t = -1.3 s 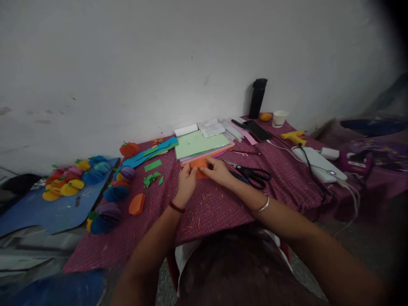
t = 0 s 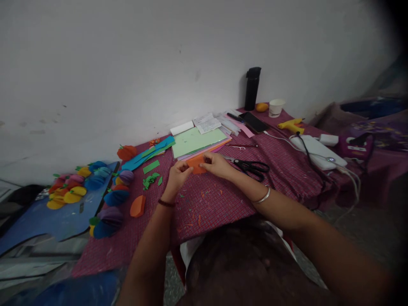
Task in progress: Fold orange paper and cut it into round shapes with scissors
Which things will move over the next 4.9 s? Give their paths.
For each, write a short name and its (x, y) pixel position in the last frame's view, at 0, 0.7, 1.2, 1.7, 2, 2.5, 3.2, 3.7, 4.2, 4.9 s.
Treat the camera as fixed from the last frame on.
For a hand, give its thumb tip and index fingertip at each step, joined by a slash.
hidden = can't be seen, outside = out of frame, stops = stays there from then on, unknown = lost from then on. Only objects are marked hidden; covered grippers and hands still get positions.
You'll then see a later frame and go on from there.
stack of folded orange paper pieces: (198, 166) (198, 168) (198, 171) (199, 177) (200, 166) (199, 166) (200, 165) (196, 164) stops
left hand: (194, 168)/(192, 168) (202, 173)/(201, 167) (198, 175)/(202, 168) (196, 180)/(199, 175) (200, 167)/(200, 165) (200, 168)/(199, 165) (202, 169)/(202, 163) (202, 167)/(197, 162) (199, 169)/(198, 162) (202, 167)/(202, 164)
right hand: (201, 165)/(204, 164) (202, 172)/(200, 169) (200, 166)/(199, 166) (199, 170)/(199, 170) (204, 160)/(207, 162) (200, 162)/(202, 163) (204, 162)/(205, 163) (200, 164)/(201, 164) (199, 169)/(194, 162) (203, 163)/(204, 164)

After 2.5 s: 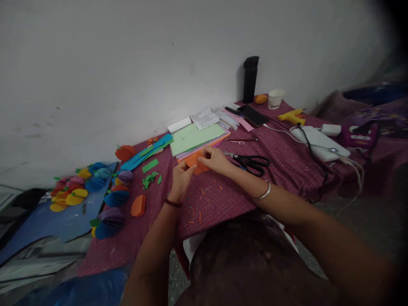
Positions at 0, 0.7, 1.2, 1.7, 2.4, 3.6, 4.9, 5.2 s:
left hand: (199, 166)/(198, 162) (201, 166)/(201, 160) (200, 164)/(196, 159) (197, 166)/(196, 159) (200, 164)/(200, 161) (205, 168)/(204, 163) (193, 163)/(196, 156) (189, 163)/(195, 156)
right hand: (199, 159)/(201, 160) (202, 159)/(204, 160) (199, 161)/(199, 161) (197, 166)/(192, 160) (201, 160)/(203, 160) (202, 159)/(202, 159) (200, 153)/(195, 160) (199, 160)/(195, 163)

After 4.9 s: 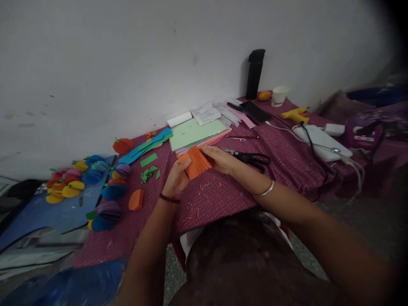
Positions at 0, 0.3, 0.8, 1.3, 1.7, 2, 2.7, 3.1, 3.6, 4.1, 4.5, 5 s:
stack of folded orange paper pieces: (194, 162) (194, 163) (194, 164) (194, 170) (185, 157) (186, 156) (186, 155) (187, 156) (190, 158) (184, 156) (186, 157) (187, 159)
left hand: (193, 159)/(196, 151) (189, 159)/(195, 151) (187, 159)/(191, 154) (187, 163)/(193, 158) (178, 154)/(182, 146) (179, 155)/(183, 147) (182, 157)/(185, 150) (182, 156)/(185, 150) (184, 155)/(187, 150) (178, 154)/(182, 149) (180, 155)/(183, 150) (182, 154)/(186, 150)
right hand: (201, 148)/(195, 156) (199, 155)/(195, 158) (195, 158)/(194, 151) (194, 165)/(197, 165) (195, 167)/(190, 152) (194, 166)/(189, 148) (192, 162)/(190, 149) (194, 162)/(190, 151) (202, 154)/(194, 152) (196, 159)/(193, 156) (195, 160)/(195, 153) (195, 163)/(194, 163)

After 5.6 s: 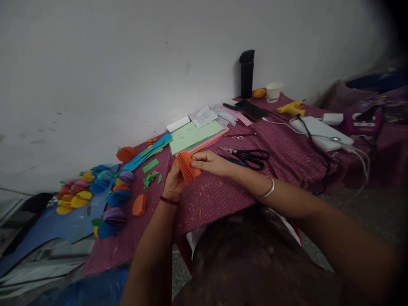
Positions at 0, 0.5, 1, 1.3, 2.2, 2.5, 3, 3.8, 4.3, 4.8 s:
stack of folded orange paper pieces: (187, 167) (189, 161) (190, 161) (189, 164) (194, 170) stops
left hand: (182, 161)/(185, 156) (185, 157)/(188, 152) (185, 158)/(189, 151) (184, 158)/(187, 153) (187, 163)/(192, 158) (187, 164)/(192, 157) (188, 165)/(193, 158) stops
right hand: (189, 165)/(199, 168) (193, 156)/(193, 150) (191, 157)/(197, 162) (191, 159)/(191, 157) (191, 162)/(199, 165) (193, 160)/(193, 157) (192, 162)/(197, 163) (193, 158)/(194, 159) stops

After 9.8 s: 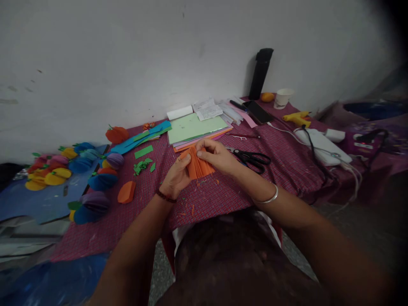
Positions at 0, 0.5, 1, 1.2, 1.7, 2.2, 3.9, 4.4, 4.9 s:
stack of folded orange paper pieces: (198, 164) (196, 164) (195, 163) (195, 164) (196, 163) (193, 160) (184, 152) (185, 157) (184, 156)
left hand: (192, 155)/(196, 149) (191, 154)/(196, 149) (189, 150)/(195, 148) (189, 151)/(196, 149) (189, 151)/(196, 150) (187, 150)/(191, 149) (182, 146)/(182, 146) (186, 154)/(183, 151) (181, 150)/(180, 150)
right hand: (195, 154)/(198, 152) (196, 155)/(198, 155) (194, 155)/(198, 158) (194, 155)/(199, 158) (195, 155)/(199, 158) (197, 157)/(195, 153) (196, 126)/(195, 124) (204, 129)/(205, 121) (198, 125)/(197, 121)

